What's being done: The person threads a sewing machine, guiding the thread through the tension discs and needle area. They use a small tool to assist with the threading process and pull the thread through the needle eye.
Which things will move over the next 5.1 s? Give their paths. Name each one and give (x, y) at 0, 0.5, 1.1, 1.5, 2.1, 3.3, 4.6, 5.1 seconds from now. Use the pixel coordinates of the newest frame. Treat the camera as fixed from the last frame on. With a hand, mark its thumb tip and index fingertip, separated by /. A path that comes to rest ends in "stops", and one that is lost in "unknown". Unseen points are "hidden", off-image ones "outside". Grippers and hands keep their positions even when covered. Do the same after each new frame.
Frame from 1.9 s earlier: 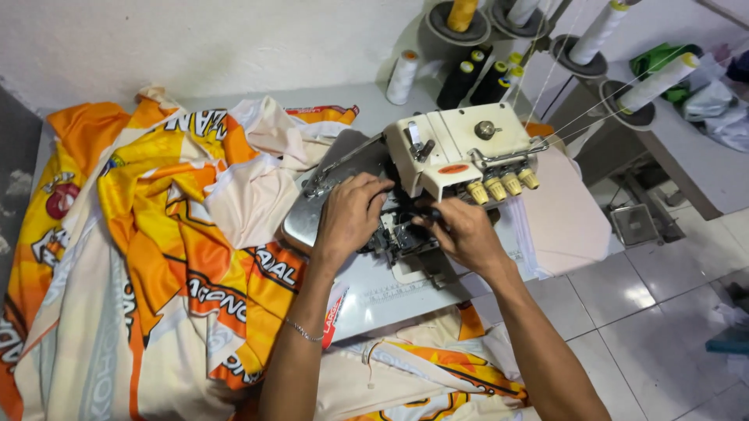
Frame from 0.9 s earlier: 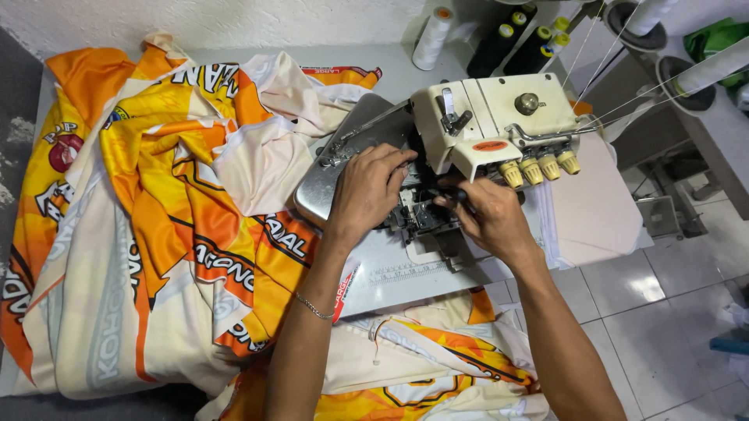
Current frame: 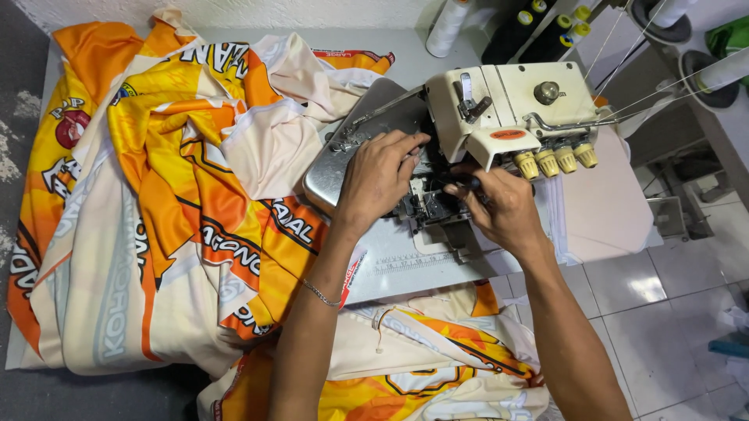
left hand: (415, 159)/(425, 139) (416, 159)/(426, 139) (423, 173)/(430, 167) (426, 173)/(431, 172) (429, 174)/(432, 172) (427, 152)/(431, 146) (416, 154)/(431, 143) (419, 159)/(429, 142)

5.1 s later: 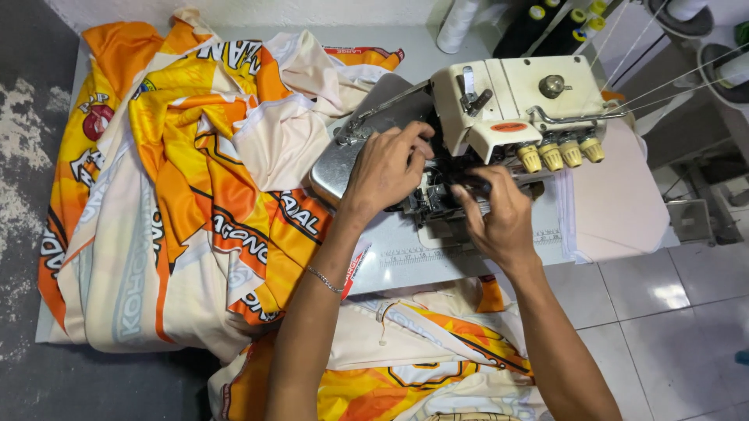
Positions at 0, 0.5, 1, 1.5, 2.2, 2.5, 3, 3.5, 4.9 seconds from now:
small black threading tool: (474, 182) (453, 184) (485, 186) (495, 188) (573, 208) (568, 216) (556, 213) (561, 219) (561, 219)
white sewing thread: hidden hidden hidden hidden (452, 171) (432, 146) (462, 178) (482, 205) (467, 204)
left hand: (423, 153)/(434, 136) (419, 151)/(433, 135) (423, 154)/(432, 146) (457, 207)/(470, 183) (444, 164)/(448, 157) (415, 133)/(415, 127) (447, 188)/(466, 178) (486, 219)/(497, 186) (435, 178)/(436, 173)
right hand: (457, 186)/(469, 175) (448, 192)/(457, 179) (469, 189)/(480, 178) (485, 192)/(493, 182) (556, 211)/(569, 201) (561, 218)/(575, 206) (555, 223)/(572, 219) (480, 212)/(476, 212) (503, 200)/(500, 201)

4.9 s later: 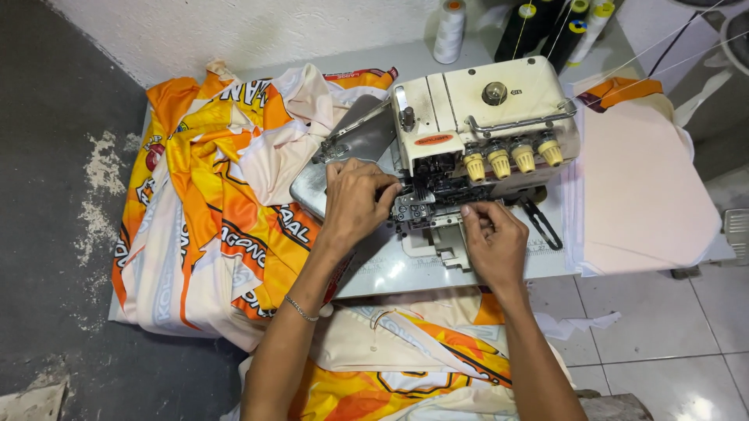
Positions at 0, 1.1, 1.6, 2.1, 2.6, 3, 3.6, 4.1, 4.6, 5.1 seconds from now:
white sewing thread: (431, 213) (388, 177) (386, 178) (418, 205) (416, 192) (414, 192) (430, 195) (427, 192) (427, 195) (437, 190)
left hand: (396, 189)/(399, 184) (382, 173)/(380, 172) (380, 179)/(382, 180) (415, 202)/(420, 196) (412, 193)/(414, 184) (408, 194)/(410, 188) (394, 190)/(395, 188) (404, 189)/(406, 186) (392, 191)/(392, 188) (402, 189)/(404, 186)
right hand: (469, 209)/(468, 210) (565, 107)/(552, 131) (567, 142)/(564, 112) (421, 209)/(421, 200) (422, 192)/(419, 188) (421, 194)/(418, 191) (464, 204)/(459, 203) (451, 202)/(450, 202) (458, 205)/(458, 205) (473, 203)/(475, 198)

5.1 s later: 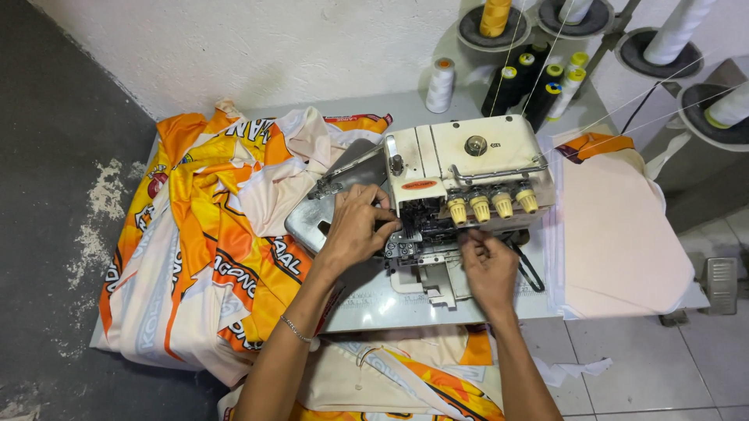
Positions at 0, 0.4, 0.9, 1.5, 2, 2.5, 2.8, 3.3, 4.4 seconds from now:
white sewing thread: (426, 230) (393, 220) (351, 194) (397, 218) (413, 248) (406, 241) (403, 242) (422, 251) (409, 251)
left hand: (393, 228)/(394, 225) (389, 225)/(387, 222) (318, 171)/(319, 168) (392, 225)/(391, 223) (405, 248)/(408, 243) (384, 244)/(386, 244) (365, 242)/(366, 242) (411, 257)/(415, 249) (404, 259)/(408, 241)
right hand: (459, 244)/(461, 240) (502, 227)/(504, 228) (546, 171)/(543, 165) (546, 165)/(533, 163) (423, 260)/(421, 242) (430, 242)/(426, 245) (439, 240)/(434, 256) (438, 242)/(429, 262) (416, 249)/(411, 253)

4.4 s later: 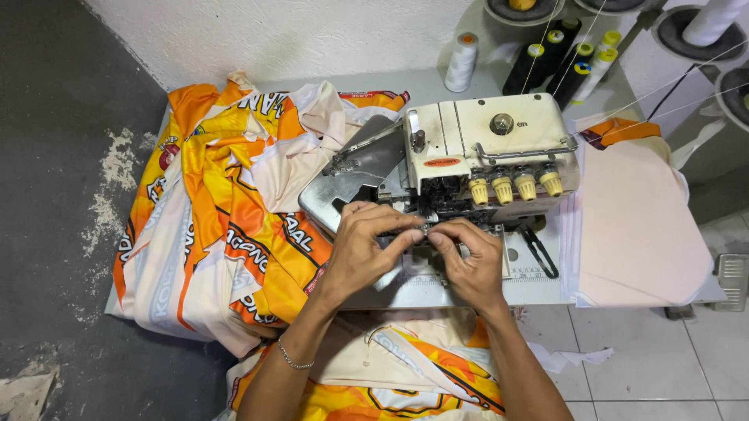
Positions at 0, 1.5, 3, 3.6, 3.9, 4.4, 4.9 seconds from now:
white sewing thread: (426, 230) (435, 219) (425, 207) (374, 172) hidden hidden hidden
left hand: (421, 238)/(425, 220) (404, 206)/(401, 207) (413, 206)/(412, 207) (351, 163)/(358, 163) (389, 244)/(390, 250) (353, 254)/(360, 254) (354, 195)/(358, 200)
right hand: (434, 229)/(428, 233) (467, 227)/(465, 236) (441, 222)/(435, 210) (570, 147)/(558, 139) (568, 151)/(554, 145) (572, 149)/(563, 138) (571, 147)/(561, 137)

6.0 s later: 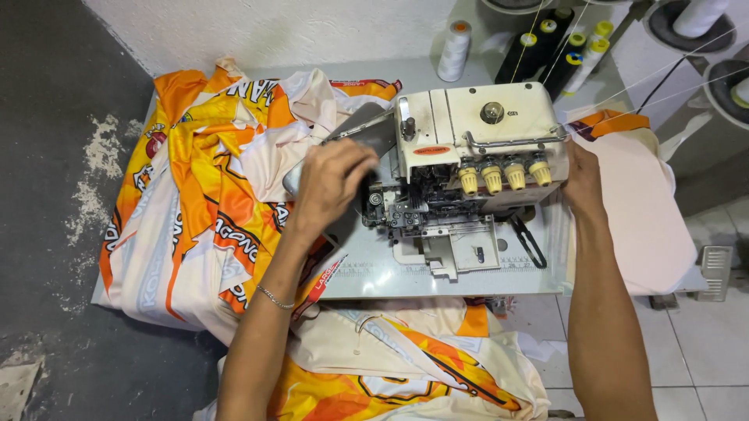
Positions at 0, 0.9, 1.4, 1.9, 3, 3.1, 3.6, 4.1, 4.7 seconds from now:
white sewing thread: hidden (386, 189) (375, 171) (397, 188) (409, 219) (401, 215) (396, 204) (397, 199) (434, 222)
left hand: (376, 162)/(377, 160) (379, 192)/(367, 193) (365, 170)/(357, 169) (392, 190)/(392, 185) (406, 222)/(407, 220) (401, 219)/(404, 218) (379, 208)/(382, 178) (390, 200)/(392, 195) (389, 195)/(394, 195)
right hand: (562, 135)/(539, 149) (576, 162)/(578, 143) (585, 137)/(577, 147) (555, 163)/(555, 135) (413, 226)/(412, 210) (407, 219)/(402, 215) (412, 202)/(408, 205) (406, 199)/(406, 203) (478, 218)/(477, 216)

